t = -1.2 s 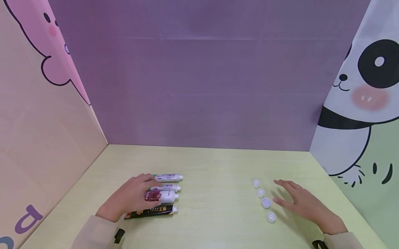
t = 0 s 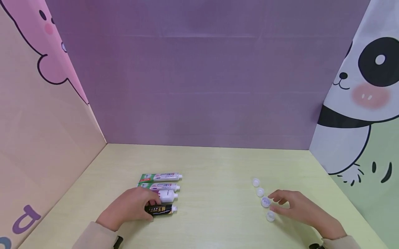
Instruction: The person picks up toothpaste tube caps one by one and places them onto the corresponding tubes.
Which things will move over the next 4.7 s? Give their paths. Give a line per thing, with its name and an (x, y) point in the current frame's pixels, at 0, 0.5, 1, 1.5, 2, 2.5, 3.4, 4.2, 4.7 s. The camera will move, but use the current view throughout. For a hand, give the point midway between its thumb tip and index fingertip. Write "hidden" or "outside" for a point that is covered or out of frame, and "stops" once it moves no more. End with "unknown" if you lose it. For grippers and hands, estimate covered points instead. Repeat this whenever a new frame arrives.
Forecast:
black toothpaste tube: (151, 210) (151, 210) (152, 211) (157, 209) (163, 204) (168, 203) (180, 203) (188, 203) (193, 203)
small white screw cap: (271, 216) (271, 216) (270, 216) (271, 216) (271, 215) (268, 213) (256, 206) (246, 206) (243, 206)
left hand: (152, 211) (152, 210) (153, 211) (158, 209) (165, 204) (170, 203) (181, 203) (189, 203) (195, 203)
right hand: (262, 201) (262, 208) (262, 210) (263, 216) (262, 213) (260, 211) (249, 206) (240, 205) (235, 205)

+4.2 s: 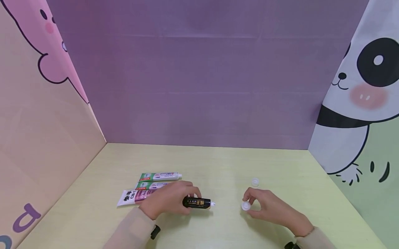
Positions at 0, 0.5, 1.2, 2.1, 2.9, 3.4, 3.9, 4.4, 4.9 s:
black toothpaste tube: (188, 202) (192, 202) (198, 202) (203, 203) stops
small white screw cap: (246, 205) (242, 205) (238, 205) (231, 205) stops
left hand: (189, 202) (195, 202) (200, 202) (205, 204) stops
right hand: (240, 204) (235, 204) (232, 204) (225, 205) (222, 200) (222, 197) (225, 204) stops

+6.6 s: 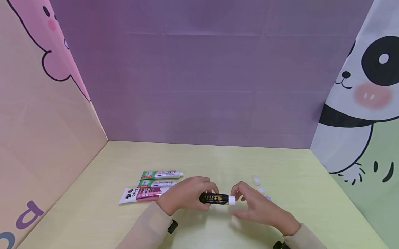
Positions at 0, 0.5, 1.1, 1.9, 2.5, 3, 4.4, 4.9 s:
black toothpaste tube: (204, 198) (204, 198) (204, 197) (205, 198) (207, 197) (213, 196) (215, 215) (215, 215)
small white screw cap: (232, 201) (232, 201) (233, 199) (234, 200) (234, 197) (240, 197) (242, 215) (242, 217)
left hand: (206, 198) (207, 197) (207, 197) (208, 197) (208, 196) (199, 194) (197, 214) (198, 214)
right hand: (226, 202) (226, 200) (226, 200) (225, 202) (227, 199) (232, 199) (233, 217) (234, 218)

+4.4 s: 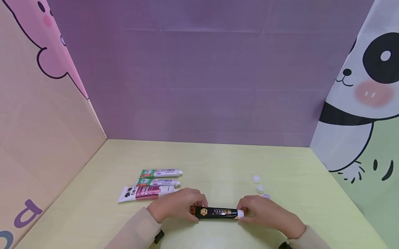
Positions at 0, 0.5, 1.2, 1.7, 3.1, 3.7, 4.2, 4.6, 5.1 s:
left hand: (196, 212) (197, 213) (192, 205) (172, 191) (154, 193) (152, 194) (153, 193) (154, 194) (160, 191)
right hand: (233, 215) (233, 216) (233, 211) (240, 205) (258, 197) stops

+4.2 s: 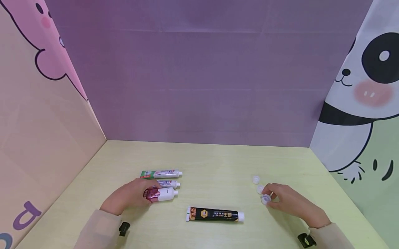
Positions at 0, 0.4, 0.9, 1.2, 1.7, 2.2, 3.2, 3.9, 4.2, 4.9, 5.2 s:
white and magenta toothpaste tube: (150, 195) (151, 196) (155, 193) (158, 192) (165, 192) (174, 191) (192, 192) (196, 192) (197, 193) (200, 194) (200, 194)
wide lavender-white screw cap: (266, 199) (267, 199) (267, 197) (265, 197) (260, 196) (252, 197) (240, 195) (237, 194) (236, 194) (232, 196) (231, 196)
left hand: (152, 195) (153, 195) (159, 192) (162, 191) (167, 192) (177, 191) (193, 193) (198, 193) (199, 194) stops
right hand: (257, 198) (258, 198) (258, 196) (257, 196) (251, 195) (245, 196) (232, 194) (230, 193) (228, 194) (226, 196) (225, 196)

